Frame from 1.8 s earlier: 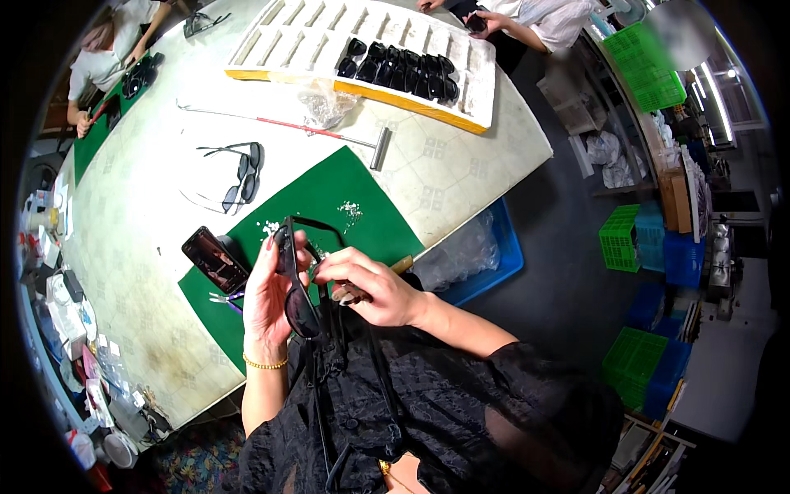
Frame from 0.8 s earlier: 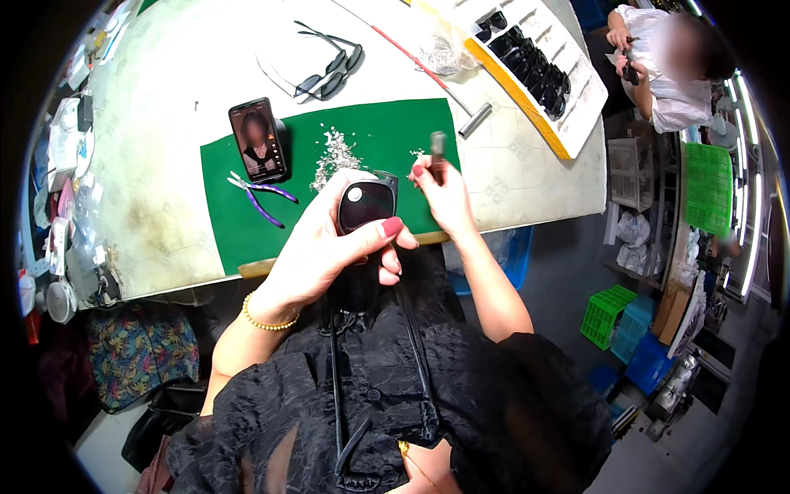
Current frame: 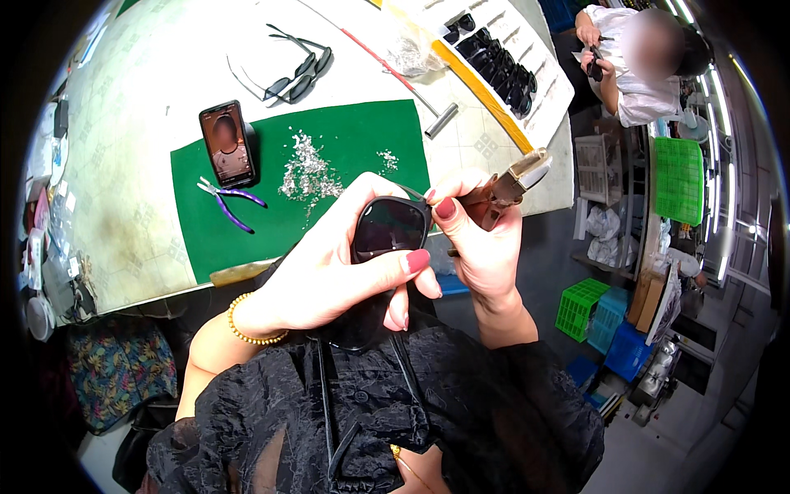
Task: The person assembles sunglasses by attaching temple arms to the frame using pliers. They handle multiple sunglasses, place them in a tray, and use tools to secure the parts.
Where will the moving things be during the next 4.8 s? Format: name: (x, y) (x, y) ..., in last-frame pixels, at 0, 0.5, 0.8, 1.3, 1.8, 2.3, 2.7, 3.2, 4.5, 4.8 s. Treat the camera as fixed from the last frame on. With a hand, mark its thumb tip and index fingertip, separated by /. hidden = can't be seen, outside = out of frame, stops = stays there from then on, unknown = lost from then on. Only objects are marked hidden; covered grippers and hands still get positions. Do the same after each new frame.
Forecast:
black sunglasses: (380, 262) (391, 264) (389, 264) (382, 263) (389, 263) (384, 261) (387, 258) (314, 177) (443, 146) (452, 156)
brown-handled pliers: (509, 188) (510, 185) (512, 192) (454, 272) (453, 271) (450, 267) (444, 266) (412, 174) (540, 253) (541, 249)
left hand: (426, 254)/(416, 219) (431, 270)/(414, 228) (431, 269)/(414, 227) (420, 282)/(403, 238) (408, 284)/(401, 243) (404, 285)/(395, 253) (403, 283)/(399, 251) (329, 138)/(330, 140) (445, 246)/(440, 115) (443, 263)/(451, 131)
right hand: (441, 205)/(436, 196) (442, 218)/(443, 201) (460, 218)/(448, 208) (440, 291)/(443, 291) (439, 293)/(452, 280) (450, 290)/(460, 269) (457, 278)/(467, 263) (403, 186)/(405, 187) (458, 234)/(472, 226) (450, 250)/(467, 237)

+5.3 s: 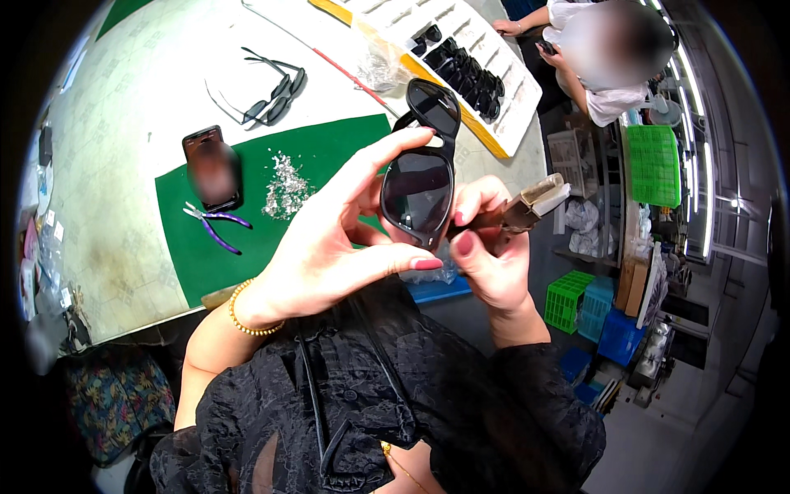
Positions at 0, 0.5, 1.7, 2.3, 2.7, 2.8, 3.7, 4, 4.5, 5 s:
black sunglasses: (423, 163) (398, 154) (391, 157) (288, 96) stops
black sunglasses: (427, 41) (427, 41) (427, 41) (427, 41) (423, 33) (434, 24) (355, 249) (319, 218) (298, 219) (284, 226)
brown-handled pliers: (518, 211) (451, 253) (433, 234) (414, 217) (416, 231) (425, 230) (458, 209) (366, 269) (332, 245) (361, 193)
left hand: (427, 262)/(420, 133) (402, 249)/(389, 129) (398, 215)/(386, 133) (302, 46)/(290, 44) (414, 41)/(405, 32) (421, 32)/(414, 25) (356, 197)/(382, 206) (298, 171)/(332, 171) (263, 164)/(293, 172) (304, 206)/(301, 178)
right hand: (447, 247)/(456, 222) (437, 277)/(431, 273) (420, 250)/(413, 266) (406, 220)/(393, 226) (404, 229)/(395, 232) (415, 225)/(406, 228) (437, 210)/(441, 199) (363, 268)/(355, 244) (338, 253)/(321, 216) (363, 200)/(367, 194)

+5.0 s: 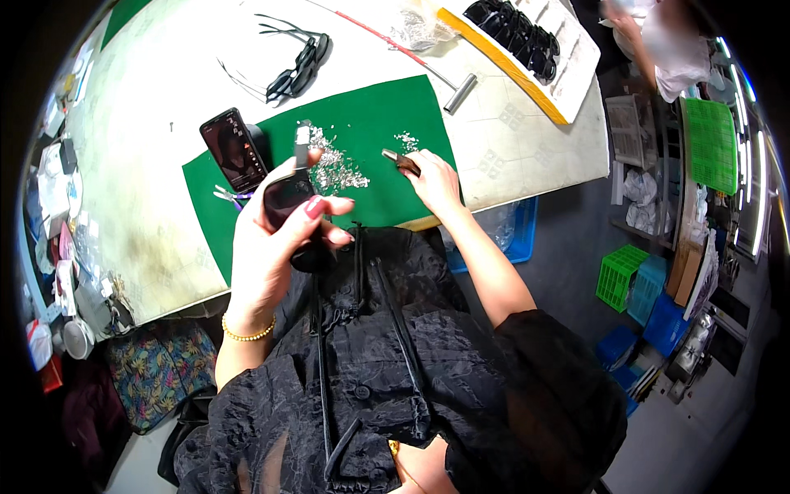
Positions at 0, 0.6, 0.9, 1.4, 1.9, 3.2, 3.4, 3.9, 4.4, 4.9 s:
black sunglasses: (299, 220) (358, 257) (370, 265) (381, 265) (388, 259) (342, 269) (342, 271) (352, 263) (355, 255) (323, 196)
brown-handled pliers: (402, 162) (502, 174) (509, 203) (523, 216) (527, 186) (446, 262) (437, 259) (435, 253) (430, 248) (413, 151)
left hand: (317, 199)/(317, 161) (392, 252)/(389, 200) (404, 271)/(393, 216) (411, 280)/(396, 234) (414, 280)/(396, 236) (367, 291)/(358, 249) (371, 297)/(355, 253) (373, 298)/(355, 258) (375, 270)/(359, 256) (341, 195)/(329, 182)
right hand: (406, 169)/(410, 162) (433, 182)/(435, 171) (423, 214)/(432, 197) (422, 224)/(433, 205) (425, 217)/(442, 197) (434, 290)/(436, 278) (427, 290)/(428, 273) (438, 277)/(440, 254) (430, 268)/(435, 251) (407, 162)/(410, 157)

